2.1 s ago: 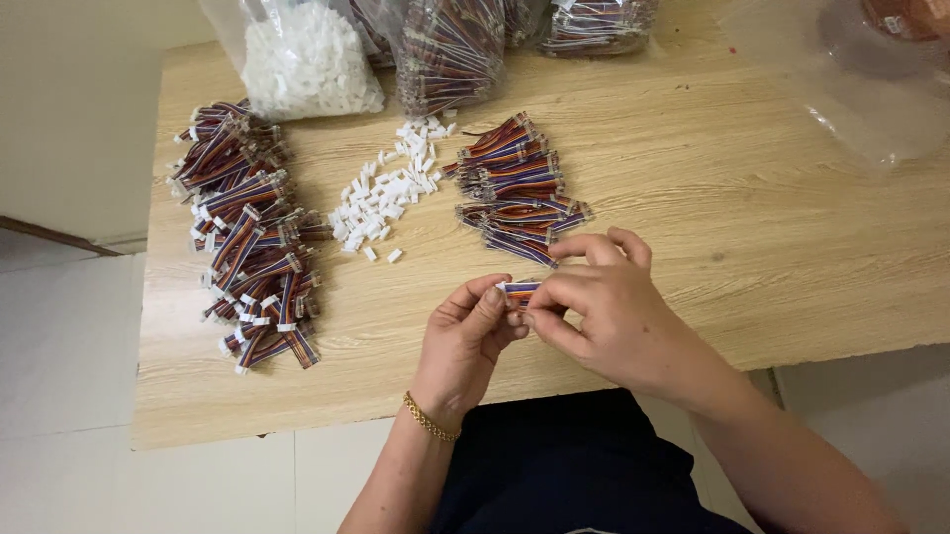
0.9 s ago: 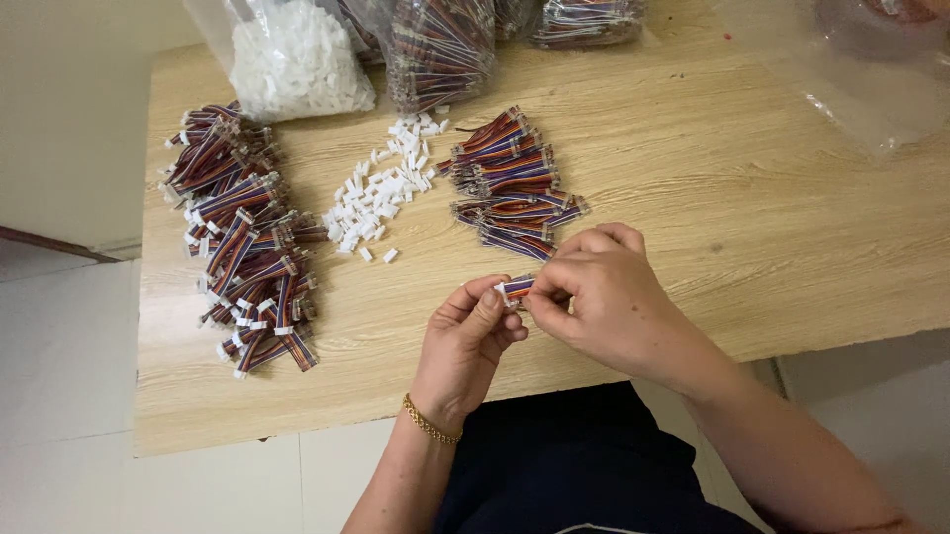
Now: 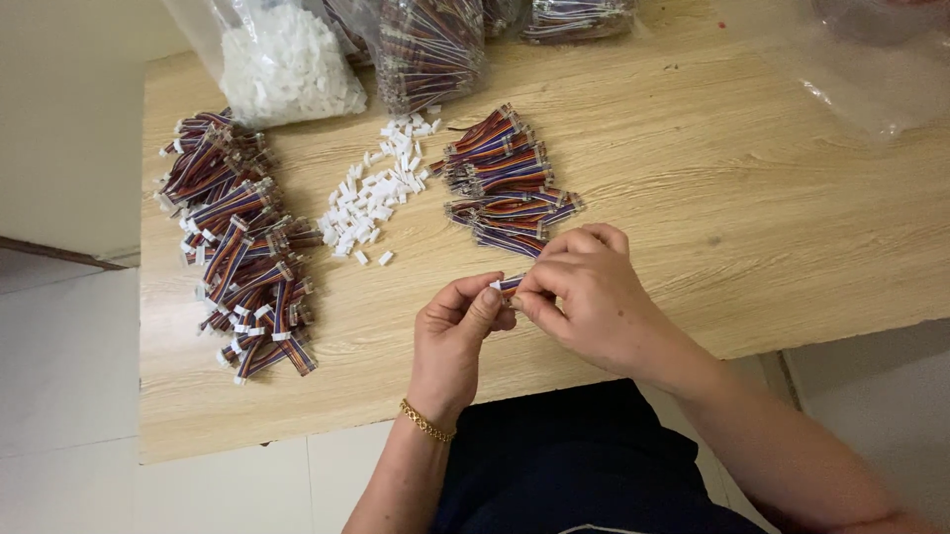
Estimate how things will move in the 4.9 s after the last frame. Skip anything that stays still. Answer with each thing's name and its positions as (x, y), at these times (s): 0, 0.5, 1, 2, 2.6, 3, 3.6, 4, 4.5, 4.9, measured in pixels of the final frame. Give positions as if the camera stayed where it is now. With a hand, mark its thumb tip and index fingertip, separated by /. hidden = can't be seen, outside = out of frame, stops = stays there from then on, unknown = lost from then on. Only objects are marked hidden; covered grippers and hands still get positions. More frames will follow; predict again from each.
multicolored ribbon cable: hidden hidden hidden (509, 181) (510, 169) (518, 170) (523, 234) (523, 271) (523, 275) (545, 264)
left hand: (493, 293)/(499, 277) (504, 291)/(506, 278) (475, 285)/(474, 272) (505, 284)/(498, 269) (483, 280)/(483, 265) (470, 243)/(460, 210) (504, 241)/(511, 217) (525, 283)/(537, 282) (526, 284)/(536, 289) (515, 289)/(526, 294)
right hand: (521, 296)/(535, 306) (520, 294)/(530, 300) (551, 247)/(542, 240) (534, 183)/(541, 166) (540, 172)/(541, 143) (557, 157)/(551, 149) (552, 205)/(542, 190) (548, 241)/(532, 226) (548, 248)/(531, 238) (582, 234)/(574, 218)

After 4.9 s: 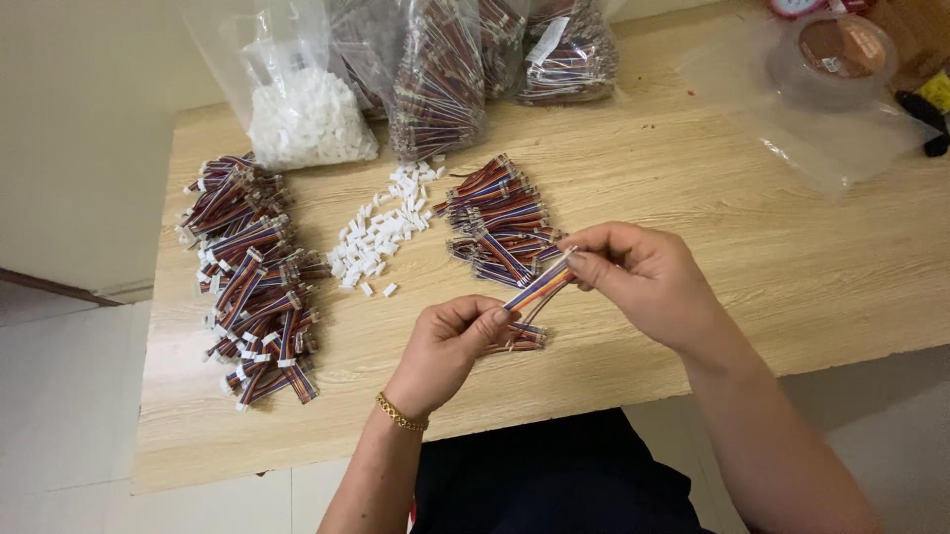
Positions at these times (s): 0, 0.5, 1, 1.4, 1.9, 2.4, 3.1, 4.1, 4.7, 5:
multicolored ribbon cable: (539, 288) (535, 306) (523, 323) (512, 315) (514, 293) (519, 306) (531, 347) (550, 368) (535, 355) (533, 355)
small white plastic connector: (390, 289) (390, 289) (390, 289) (390, 289) hidden hidden (482, 342) (500, 361) (506, 355) (505, 355)
left hand: (511, 311)/(522, 316) (518, 314)/(524, 318) (511, 332)/(512, 328) (484, 314)/(484, 305) (397, 291)/(393, 287) (457, 300)/(460, 292) (493, 343)/(499, 331) (503, 370)/(500, 349) (496, 358)/(503, 339) (494, 356)/(502, 338)
right hand: (571, 261)/(563, 247) (534, 307)/(532, 298) (529, 327)/(536, 326) (515, 316)/(523, 324) (518, 297)/(520, 306) (518, 309)/(520, 319) (534, 348)/(537, 359) (547, 367)/(551, 378) (537, 360)/(545, 370) (534, 362)/(545, 372)

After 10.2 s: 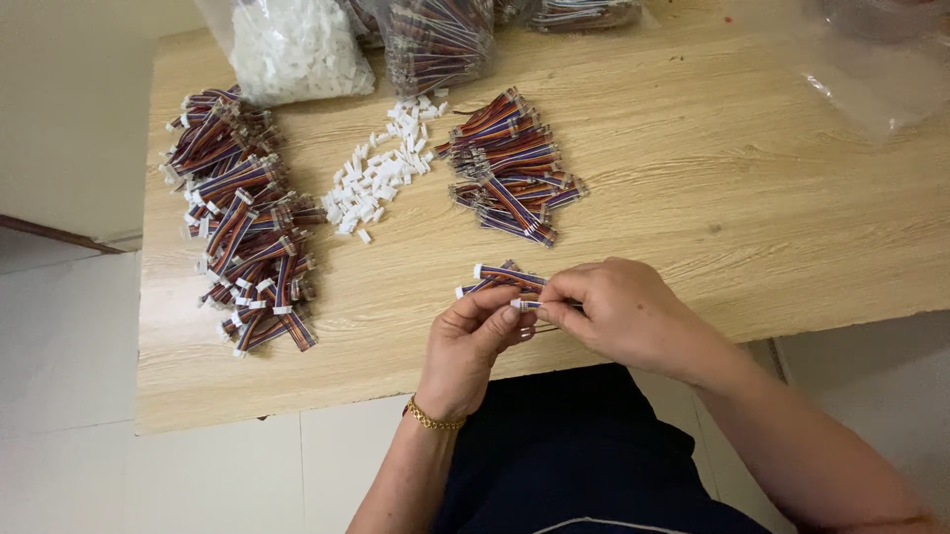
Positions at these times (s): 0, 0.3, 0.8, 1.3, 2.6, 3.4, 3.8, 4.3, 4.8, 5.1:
multicolored ribbon cable: (542, 307) (542, 306) (540, 306) (538, 307) (542, 312) (583, 293) (569, 286) (558, 271) (543, 269) (535, 270)
small white plastic connector: (517, 304) (517, 304) (515, 304) (513, 304) (519, 305) (559, 281) (547, 275) (537, 266) (527, 266) (520, 268)
left hand: (514, 311)/(515, 293) (515, 312)/(517, 294) (511, 312)/(516, 295) (513, 314)/(515, 296) (523, 313)/(527, 294) (560, 290)/(563, 269) (549, 282)/(553, 262) (534, 274)/(540, 256) (524, 273)/(531, 258) (520, 274)/(524, 261)
right hand: (547, 309)/(563, 315) (548, 309)/(565, 315) (547, 309)/(560, 313) (544, 315)/(563, 318) (553, 316)/(566, 325) (596, 302)/(602, 309) (584, 287)/(594, 298) (567, 272)/(582, 284) (555, 262)/(564, 278) (542, 266)/(551, 277)

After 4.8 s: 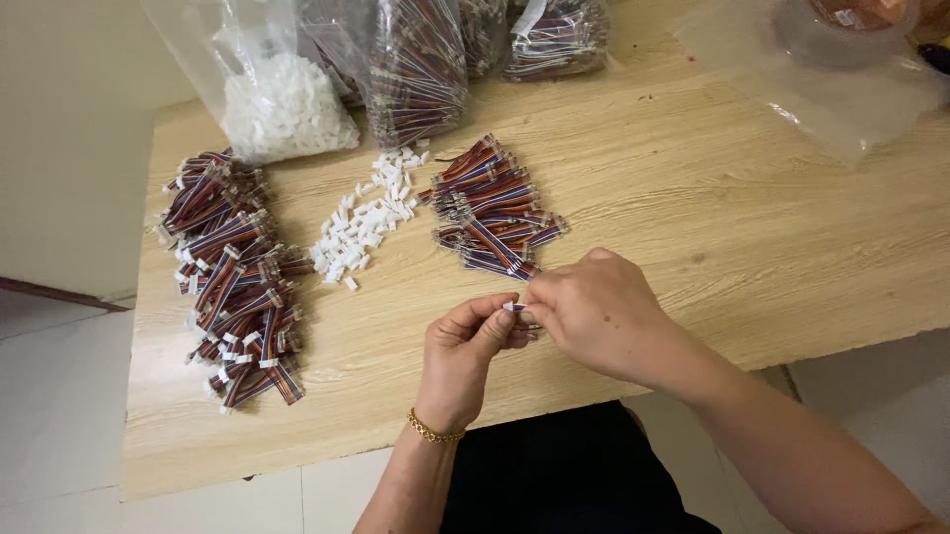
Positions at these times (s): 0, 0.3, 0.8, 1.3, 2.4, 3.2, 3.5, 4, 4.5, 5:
multicolored ribbon cable: (524, 310) (515, 311) (521, 262) (525, 277) (518, 294) (516, 312) (515, 312) (519, 314) (520, 314) (513, 302)
small white plastic connector: (509, 307) (501, 310) (476, 259) (474, 272) (486, 290) (488, 308) (483, 310) (492, 315) (493, 315) (487, 301)
left hand: (506, 314)/(513, 299) (501, 316)/(506, 302) (455, 259)/(469, 244) (471, 287)/(481, 282) (488, 304)/(497, 302) (485, 304)/(494, 295) (480, 310)/(489, 299) (486, 313)/(498, 303) (488, 314)/(497, 303) (483, 304)/(489, 291)
right hand: (533, 303)/(544, 318) (520, 307)/(531, 318) (539, 267)/(539, 282) (536, 287)/(541, 301) (512, 305)/(511, 306) (512, 336)/(519, 339) (518, 344)/(523, 344) (523, 325)/(532, 333) (520, 322)/(533, 332) (514, 309)/(523, 317)

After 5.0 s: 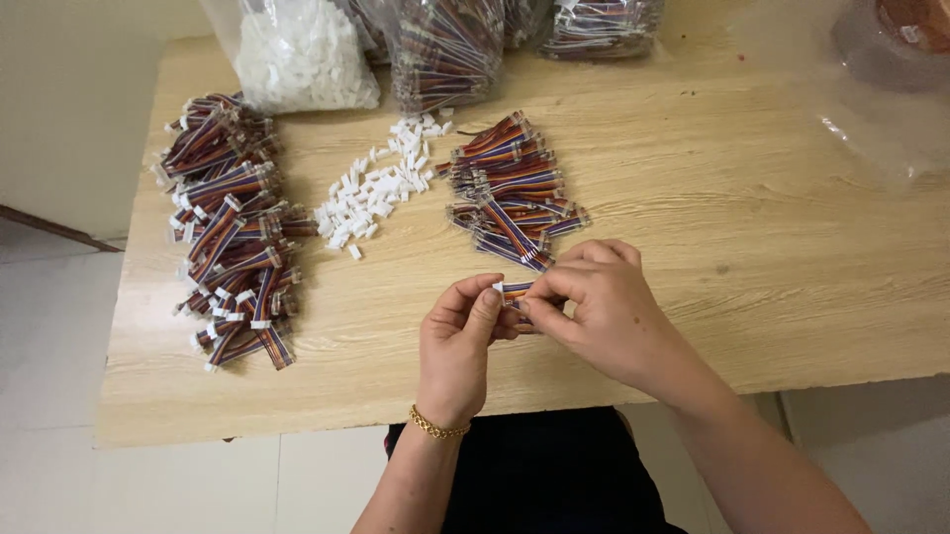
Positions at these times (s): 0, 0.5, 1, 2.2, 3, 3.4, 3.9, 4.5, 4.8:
multicolored ribbon cable: (524, 294) (525, 289) (524, 288) (503, 291) (503, 291) hidden hidden hidden hidden
multicolored ribbon cable: (511, 231) (511, 231) (511, 231) (506, 230) (499, 218) (518, 286) (530, 311) (528, 282) (528, 283)
small white plastic connector: (499, 289) (502, 285) (506, 287) (461, 285) hidden hidden hidden hidden hidden
left hand: (493, 292)/(500, 279) (496, 289)/(503, 277) (500, 292)/(504, 279) (454, 288)/(451, 274) (491, 224)/(480, 207) (521, 262)/(524, 272) (490, 271)/(538, 286) (540, 297)/(547, 296) (540, 291)/(549, 297)
right hand: (526, 302)/(535, 312) (529, 294)/(535, 304) (528, 294)/(535, 302) (508, 243)/(530, 244) (505, 232)/(512, 224) (563, 232)/(550, 209) (558, 269)/(547, 250) (549, 262)/(542, 236) (551, 262)/(544, 235)

